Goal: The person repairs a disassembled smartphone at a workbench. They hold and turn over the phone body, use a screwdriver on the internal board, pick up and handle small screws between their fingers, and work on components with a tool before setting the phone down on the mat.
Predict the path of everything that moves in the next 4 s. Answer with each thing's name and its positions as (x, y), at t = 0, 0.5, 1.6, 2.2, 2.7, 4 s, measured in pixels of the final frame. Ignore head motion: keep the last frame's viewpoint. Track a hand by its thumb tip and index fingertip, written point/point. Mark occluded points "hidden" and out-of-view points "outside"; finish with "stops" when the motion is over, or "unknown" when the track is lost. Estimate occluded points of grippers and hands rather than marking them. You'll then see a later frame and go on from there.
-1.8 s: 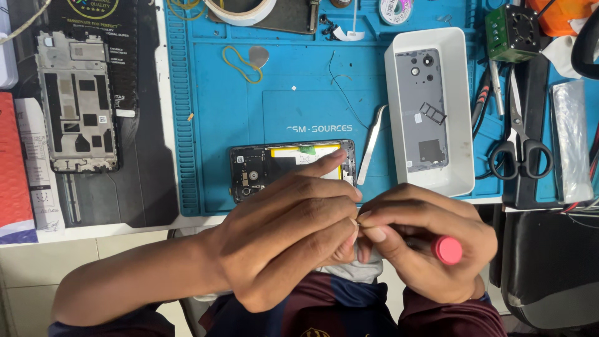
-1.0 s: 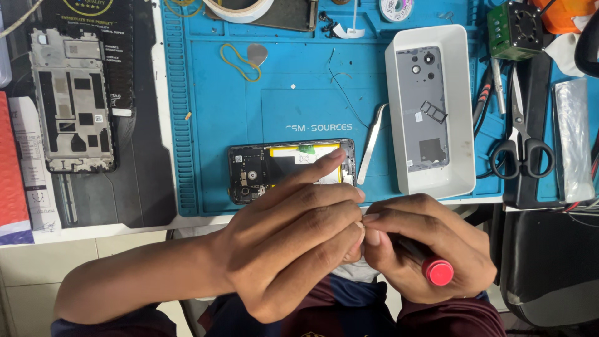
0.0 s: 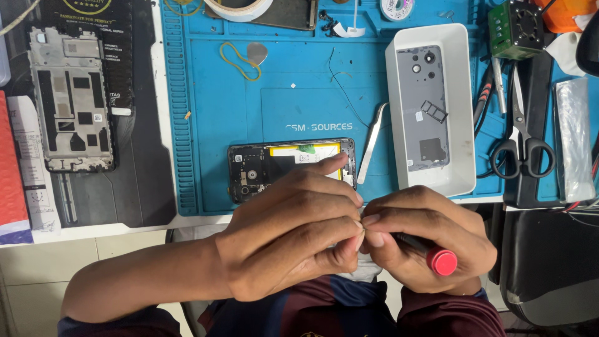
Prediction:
red-capped precision screwdriver: (426, 252) (426, 244) (428, 249) (434, 251) (377, 213) (382, 233)
left hand: (362, 230)/(355, 221) (364, 229)/(356, 219) (364, 230)/(356, 221) (360, 237)/(351, 227) (315, 217)/(298, 209) (286, 306)/(259, 311)
right hand: (365, 227)/(375, 210) (366, 222)/(374, 206) (365, 221)/(375, 209) (368, 233)/(379, 213) (334, 190)/(344, 178) (309, 221)/(320, 207)

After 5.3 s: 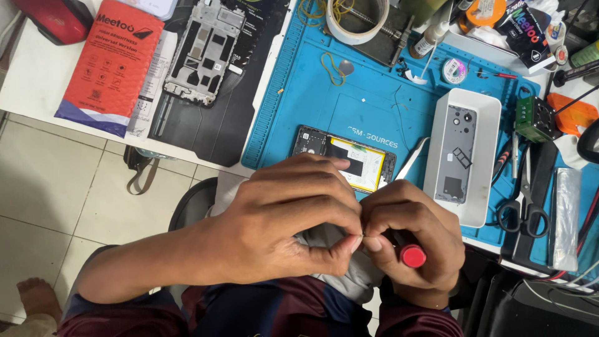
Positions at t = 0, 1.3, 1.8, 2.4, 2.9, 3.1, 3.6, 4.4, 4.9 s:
red-capped precision screwdriver: (407, 247) (428, 262) (427, 273) (434, 265) (429, 269) (428, 257) (423, 254) (400, 252) (398, 249)
tiny screw: (363, 235) (371, 236) hidden hidden (369, 230) (368, 232) (365, 239) (363, 220) (363, 219)
left hand: (359, 243)/(351, 229) (361, 245)/(358, 234) (352, 245)/(358, 235) (362, 246)/(355, 232) (371, 230)/(359, 218) (362, 236)/(353, 224) (357, 243)/(347, 230) (353, 225)/(345, 216) (355, 219)/(347, 215)
right hand: (361, 231)/(375, 220) (373, 236)/(384, 220) (370, 239)/(387, 226) (367, 243)/(382, 227) (373, 229)/(388, 220) (370, 221)/(387, 212) (363, 227)/(376, 224) (367, 204)/(377, 210) (377, 200)/(385, 205)

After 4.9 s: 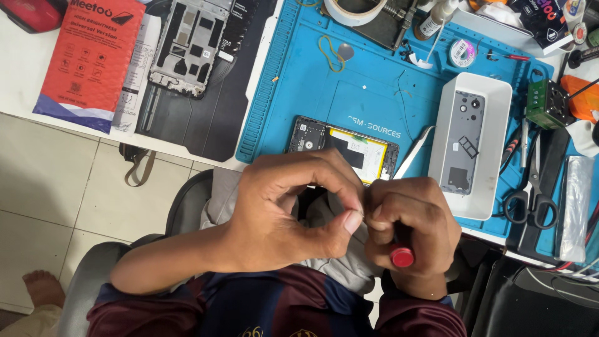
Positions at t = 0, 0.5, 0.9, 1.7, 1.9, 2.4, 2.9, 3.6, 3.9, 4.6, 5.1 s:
red-capped precision screwdriver: (402, 248) (422, 239) (415, 244) (406, 261) (405, 266) (403, 272) (419, 247) (414, 256) (413, 258) (408, 253) (421, 258)
tiny screw: (364, 218) (367, 214) (365, 223) (371, 231) (375, 237) (376, 247) (371, 242) (370, 248) (370, 242) (367, 239) (365, 235)
left hand: (356, 219)/(347, 215) (360, 223)/(350, 217) (358, 230)/(346, 217) (365, 234)/(358, 220) (373, 234)/(363, 224) (378, 244)/(366, 234) (373, 243)/(360, 229) (368, 249)/(358, 233) (368, 241)/(356, 229) (368, 240)/(356, 226) (366, 238)/(352, 229)
right hand: (379, 196)/(388, 202) (369, 204)/(390, 199) (360, 208)/(381, 207) (376, 209)/(389, 218) (373, 221)/(393, 223) (356, 239)/(398, 233) (369, 242)/(389, 226) (370, 234)/(386, 230) (369, 224)/(385, 222) (369, 230)/(382, 220) (370, 232)/(382, 218)

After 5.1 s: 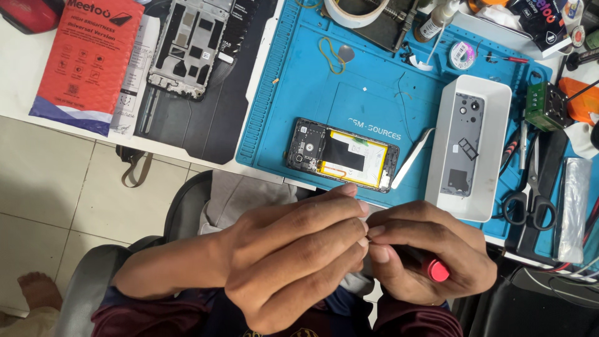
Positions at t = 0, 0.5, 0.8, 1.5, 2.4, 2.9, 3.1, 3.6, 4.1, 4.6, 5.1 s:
red-capped precision screwdriver: (424, 262) (424, 262) (428, 260) (433, 251) (428, 261) (427, 261) (425, 260) (424, 250) (424, 252) (420, 243) (424, 250)
left hand: (369, 243)/(355, 234) (358, 250)/(355, 230) (354, 240)/(351, 226) (374, 242)/(362, 226) (371, 251)/(360, 232) (376, 250)/(363, 230) (368, 248)/(360, 232) (365, 235)/(358, 218) (363, 248)/(372, 230) (356, 226)/(357, 210) (354, 231)/(359, 214)
right hand: (373, 236)/(384, 222) (372, 232)/(387, 218) (373, 228)/(385, 215) (380, 235)/(389, 227) (380, 239)/(386, 222) (382, 231)/(389, 226) (380, 231)/(383, 230) (377, 224)/(381, 222) (374, 220)/(383, 210) (368, 209)/(378, 206) (382, 225)/(381, 220)

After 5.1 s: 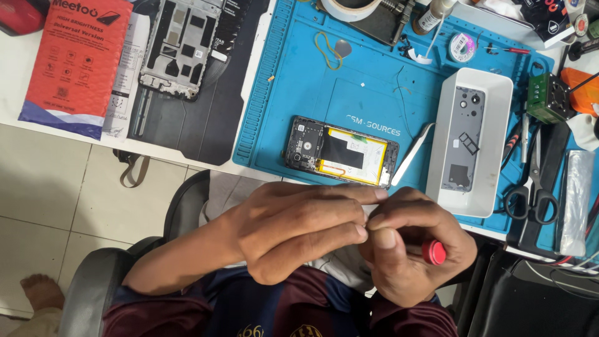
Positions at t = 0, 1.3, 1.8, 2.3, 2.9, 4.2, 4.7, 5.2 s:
red-capped precision screwdriver: (426, 250) (424, 251) (422, 249) (421, 247) (437, 248) (404, 252) (407, 250) (410, 249)
right hand: (383, 225)/(381, 220) (371, 225)/(378, 213) (371, 218)/(381, 208) (372, 219)/(377, 214) (405, 220)/(405, 213) (372, 229)/(378, 224) (383, 229)/(378, 225) (378, 227)/(381, 221)

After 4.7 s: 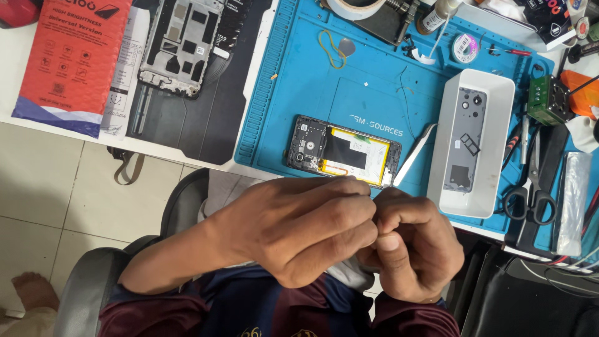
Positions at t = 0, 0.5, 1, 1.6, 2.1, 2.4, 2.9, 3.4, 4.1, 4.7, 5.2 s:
red-capped precision screwdriver: (413, 253) (416, 251) (419, 249) (420, 250) (418, 250) (411, 244) (417, 230) hidden hidden (389, 167) (369, 160)
left hand: (363, 227)/(364, 215) (360, 233)/(364, 219) (357, 238)/(365, 224) (355, 234)/(355, 217) (354, 239)/(357, 219) (352, 235)/(355, 219) (358, 233)/(350, 218) (356, 226)/(350, 217) (313, 157)/(303, 157) (303, 128)/(305, 125) (302, 160)/(304, 152)
right hand: (389, 231)/(383, 226) (384, 229)/(386, 223) (381, 232)/(391, 221) (374, 227)/(387, 216) (372, 234)/(387, 220) (371, 232)/(384, 221) (387, 222)/(394, 217) (369, 213)/(376, 208) (510, 157)/(463, 180) (420, 146)/(448, 163) (401, 147)/(433, 163)

